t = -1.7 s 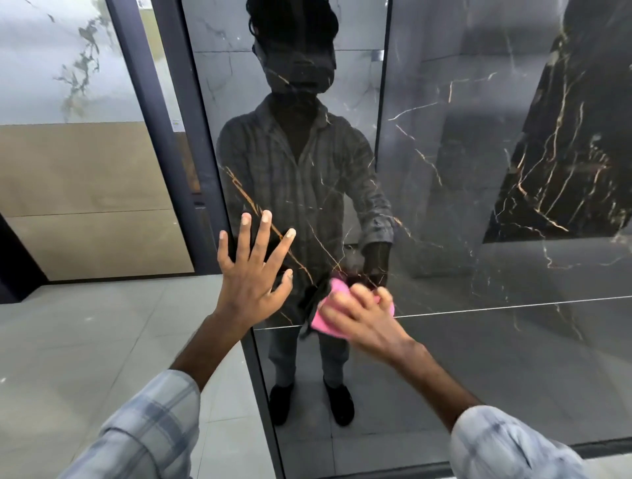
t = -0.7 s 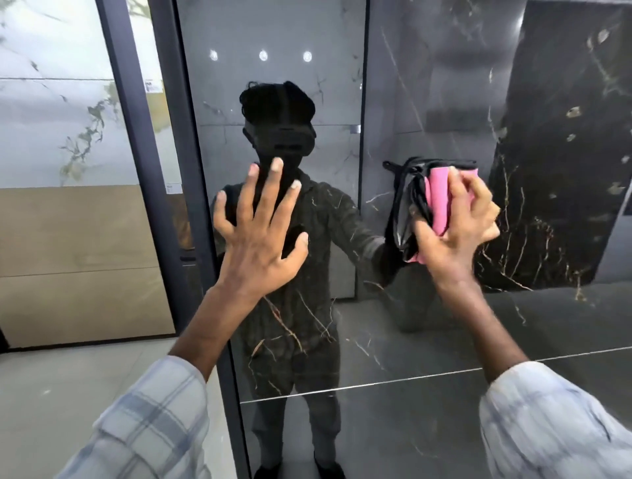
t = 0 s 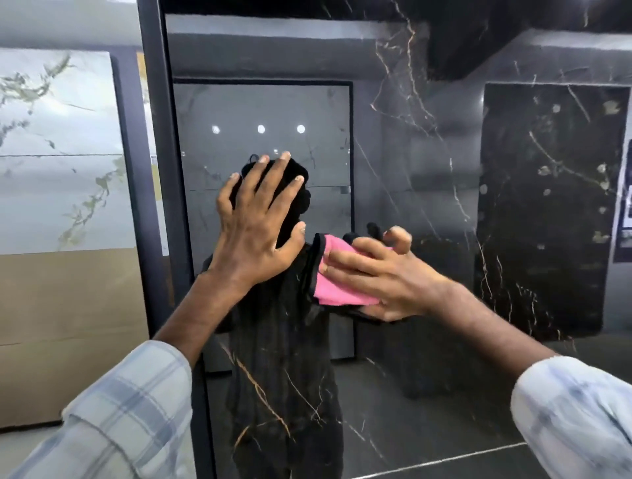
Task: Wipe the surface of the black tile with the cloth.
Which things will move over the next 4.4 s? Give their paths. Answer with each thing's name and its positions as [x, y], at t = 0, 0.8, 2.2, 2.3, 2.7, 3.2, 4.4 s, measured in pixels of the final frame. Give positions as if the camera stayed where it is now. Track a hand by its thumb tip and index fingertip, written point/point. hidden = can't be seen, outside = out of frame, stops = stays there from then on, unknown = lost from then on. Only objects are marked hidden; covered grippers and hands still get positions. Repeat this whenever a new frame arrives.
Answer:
pink and black cloth: [345, 275] [344, 176] outside [357, 19] [316, 26] outside [320, 74]
left hand: [296, 220]/[290, 175] [296, 108]/[278, 54] [311, 97]/[293, 39] [310, 99]/[291, 43] [238, 93]/[216, 30] [226, 110]/[206, 52] [207, 180]/[191, 132]
right hand: [352, 291]/[330, 257] [352, 197]/[336, 151] outside [353, 41]/outside [320, 33]/outside outside [306, 89]/[322, 29]

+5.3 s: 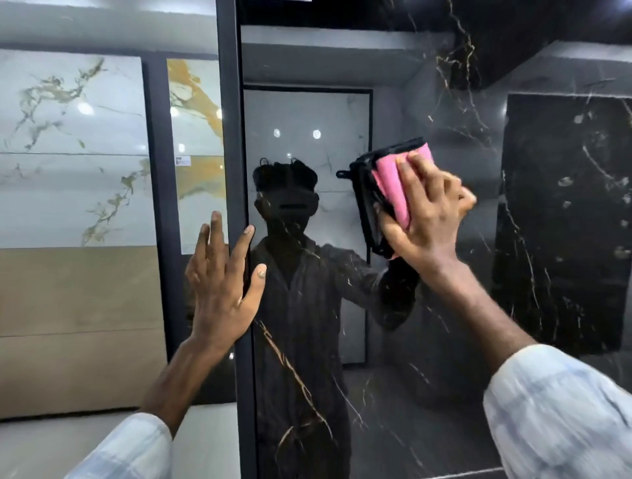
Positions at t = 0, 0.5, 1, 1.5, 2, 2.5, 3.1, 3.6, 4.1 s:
pink and black cloth: [395, 193] [392, 263] [407, 326] [381, 402] [301, 446] [272, 451] [332, 307] [328, 275] [315, 216]
left hand: [258, 269]/[246, 232] [265, 335]/[253, 294] [264, 363]/[255, 320] [260, 376]/[251, 344] [249, 325]/[237, 287] [248, 318]/[241, 282] [247, 285]/[238, 247] [246, 271]/[235, 232] [252, 288]/[234, 247]
right hand: [374, 228]/[391, 179] [382, 286]/[400, 239] [392, 347]/[410, 308] [375, 412]/[379, 381] [308, 437]/[292, 420] [275, 446]/[257, 431] [324, 319]/[330, 281] [315, 297]/[325, 253] [309, 231]/[318, 183]

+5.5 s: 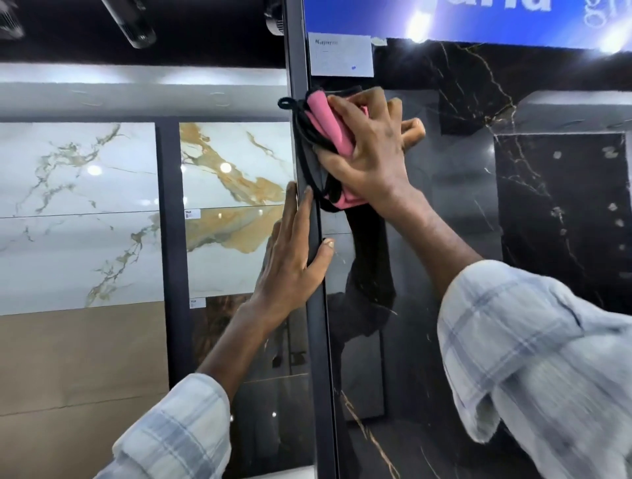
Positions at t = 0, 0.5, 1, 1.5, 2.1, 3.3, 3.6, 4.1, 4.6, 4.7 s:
pink and black cloth: [333, 143] [388, 129] [403, 95] [398, 129] [380, 332] outside outside outside outside outside
left hand: [328, 238]/[304, 187] [332, 224]/[308, 173] [334, 227]/[310, 172] [328, 234]/[306, 186] [324, 361]/[300, 311] outside outside outside outside outside
right hand: [323, 148]/[334, 104] [368, 136]/[384, 93] [388, 94]/[403, 54] [374, 140]/[392, 95] [369, 364]/[392, 315] outside outside outside outside outside

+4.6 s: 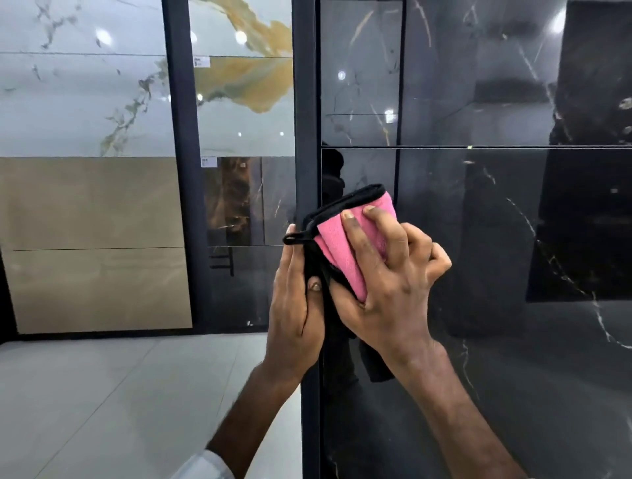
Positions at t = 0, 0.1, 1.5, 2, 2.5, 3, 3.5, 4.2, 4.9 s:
pink and black cloth: [351, 240] [350, 240] [361, 338] [352, 403] [355, 442] outside outside outside outside
left hand: [309, 273]/[297, 234] [310, 273]/[297, 234] [312, 373]/[303, 333] [310, 410]/[305, 373] [304, 434]/[304, 398] [306, 434]/[299, 405] [307, 446]/[309, 419] [326, 461]/[309, 427] outside/[329, 441]
right hand: [332, 262]/[354, 210] [334, 265]/[354, 212] [348, 366]/[362, 321] [331, 414]/[351, 374] [339, 467]/[361, 430] outside outside outside outside

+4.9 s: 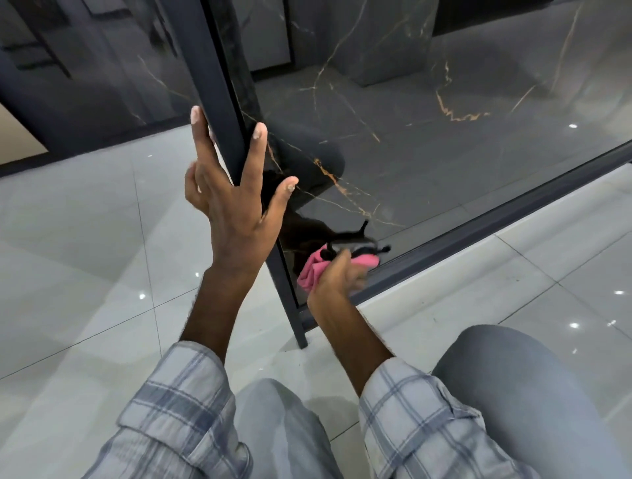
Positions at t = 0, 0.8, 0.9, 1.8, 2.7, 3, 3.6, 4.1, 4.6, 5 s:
pink and black cloth: [336, 262] [377, 173] [372, 154] [406, 130] outside outside outside hidden hidden hidden
left hand: [287, 174]/[251, 130] [286, 168]/[254, 122] [279, 147]/[248, 90] [265, 73]/outside outside outside unknown
right hand: [342, 243]/[356, 250] [358, 177]/[405, 164] [348, 164]/[403, 132] [389, 123]/[432, 116] outside outside outside unknown

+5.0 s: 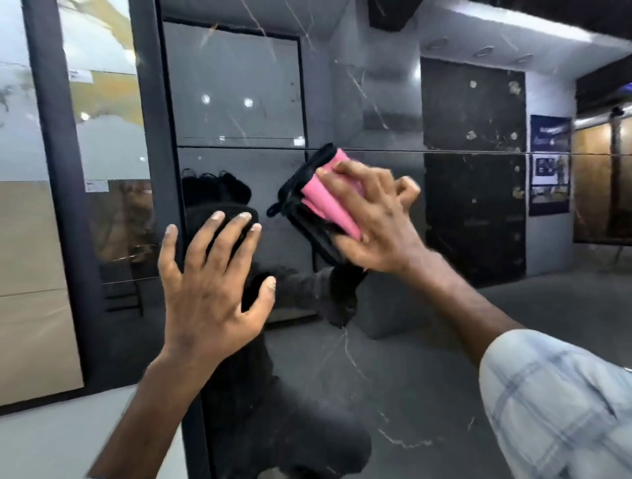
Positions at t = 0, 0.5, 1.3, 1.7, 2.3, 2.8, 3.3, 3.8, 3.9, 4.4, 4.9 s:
pink and black cloth: [323, 202] [387, 171] [369, 237] [384, 251] [358, 380] [357, 432] outside outside outside outside outside
left hand: [261, 272]/[244, 227] [304, 297]/[287, 253] [311, 308]/[287, 253] [316, 312]/[292, 258] [310, 415]/[301, 359] [311, 413]/[299, 360] [309, 410]/[294, 359] [328, 432]/[323, 383] [330, 441]/[323, 390] stops
right hand: [348, 215]/[348, 157] [392, 192]/[396, 141] [371, 260]/[375, 211] [376, 274]/[392, 226] [361, 398]/[354, 362] [365, 440]/[354, 414] outside outside outside outside outside

